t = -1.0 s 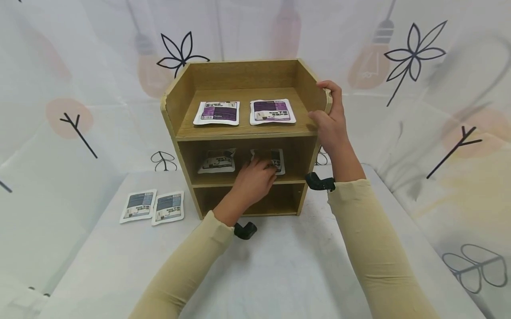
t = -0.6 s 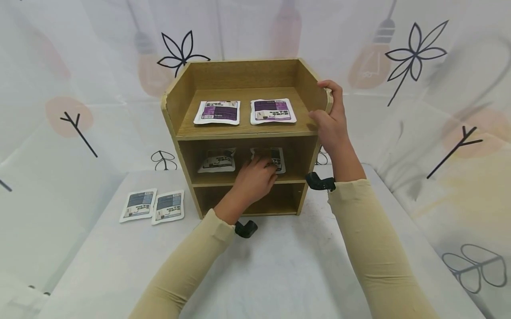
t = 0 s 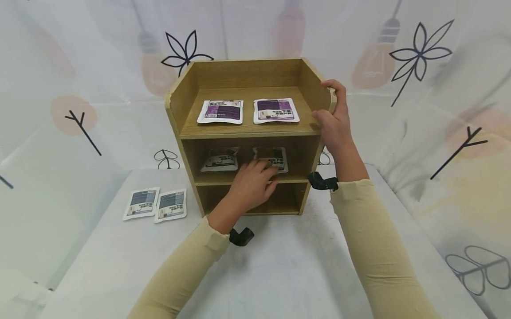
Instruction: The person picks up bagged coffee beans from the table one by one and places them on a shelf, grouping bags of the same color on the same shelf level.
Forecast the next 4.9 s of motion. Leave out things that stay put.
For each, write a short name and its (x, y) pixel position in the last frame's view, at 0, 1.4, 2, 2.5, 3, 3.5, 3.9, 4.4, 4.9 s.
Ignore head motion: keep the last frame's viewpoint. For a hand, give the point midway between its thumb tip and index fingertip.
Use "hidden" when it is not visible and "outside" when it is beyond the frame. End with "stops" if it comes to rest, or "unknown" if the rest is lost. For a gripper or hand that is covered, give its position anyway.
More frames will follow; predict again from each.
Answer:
left hand: (285, 176) (260, 188) (242, 197) (225, 204) (210, 205) (197, 206) (192, 209) (186, 213) (184, 216)

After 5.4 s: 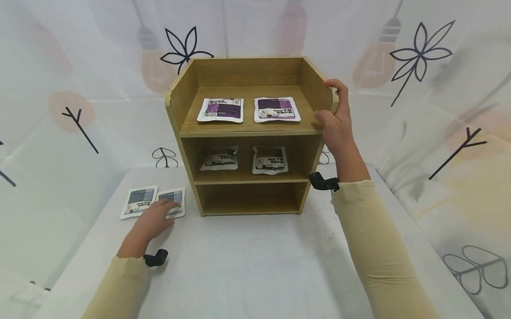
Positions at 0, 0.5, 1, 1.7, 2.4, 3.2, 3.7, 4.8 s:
blue and white coffee bag: (171, 203) (171, 202) (171, 200) (170, 199) (170, 200) (168, 207) (170, 214) (194, 216)
left hand: (182, 215) (182, 214) (181, 214) (177, 209) (170, 203) (167, 207) (167, 210) (190, 213)

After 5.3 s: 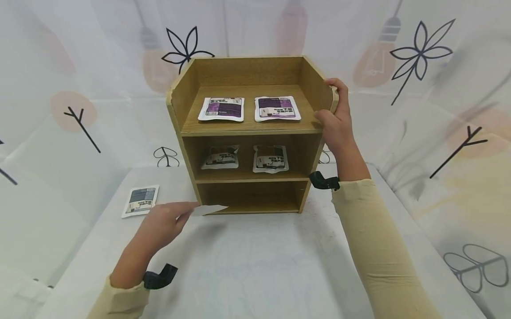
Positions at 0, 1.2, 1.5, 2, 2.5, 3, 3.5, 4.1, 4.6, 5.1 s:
blue and white coffee bag: (208, 210) (224, 204) (227, 206) (227, 208) (227, 205) (226, 200) stops
left hand: (203, 210) (223, 205) (227, 209) (233, 218) (235, 221) (236, 214) (237, 209) (236, 208) (234, 210) (231, 214)

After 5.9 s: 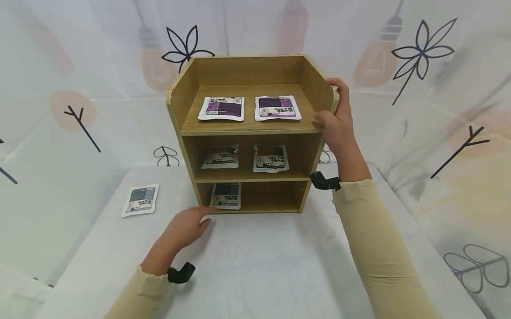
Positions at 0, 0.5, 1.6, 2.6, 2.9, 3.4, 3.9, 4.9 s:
left hand: (220, 218) (205, 216) (183, 213) (161, 213) (156, 213) (152, 213) (151, 211) (151, 204)
right hand: (329, 95) (330, 96) (329, 96) (328, 85) (329, 87) (329, 87) stops

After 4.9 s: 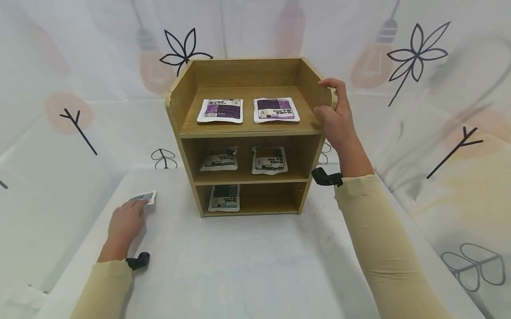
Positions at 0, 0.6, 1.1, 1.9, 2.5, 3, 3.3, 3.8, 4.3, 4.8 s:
blue and white coffee bag: (141, 199) (144, 201) (148, 201) (155, 205) (164, 210) (172, 212) (179, 212) (199, 213) (216, 214) (232, 211)
left hand: (149, 206) (147, 209) (146, 206) (152, 207) (161, 208) (170, 210) (177, 210) (196, 212) (214, 211) (229, 208)

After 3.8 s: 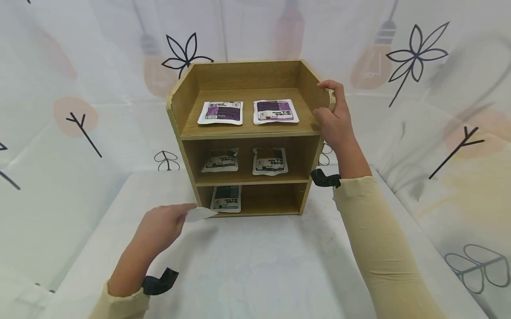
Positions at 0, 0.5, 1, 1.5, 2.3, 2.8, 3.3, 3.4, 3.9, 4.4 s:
blue and white coffee bag: (200, 214) (216, 214) (232, 211) (243, 208) (257, 206) (259, 205) (260, 200) (261, 199) (266, 197) (269, 196)
left hand: (197, 212) (215, 212) (230, 209) (243, 206) (260, 204) (269, 212) (272, 213) (273, 212) (276, 209) (279, 208)

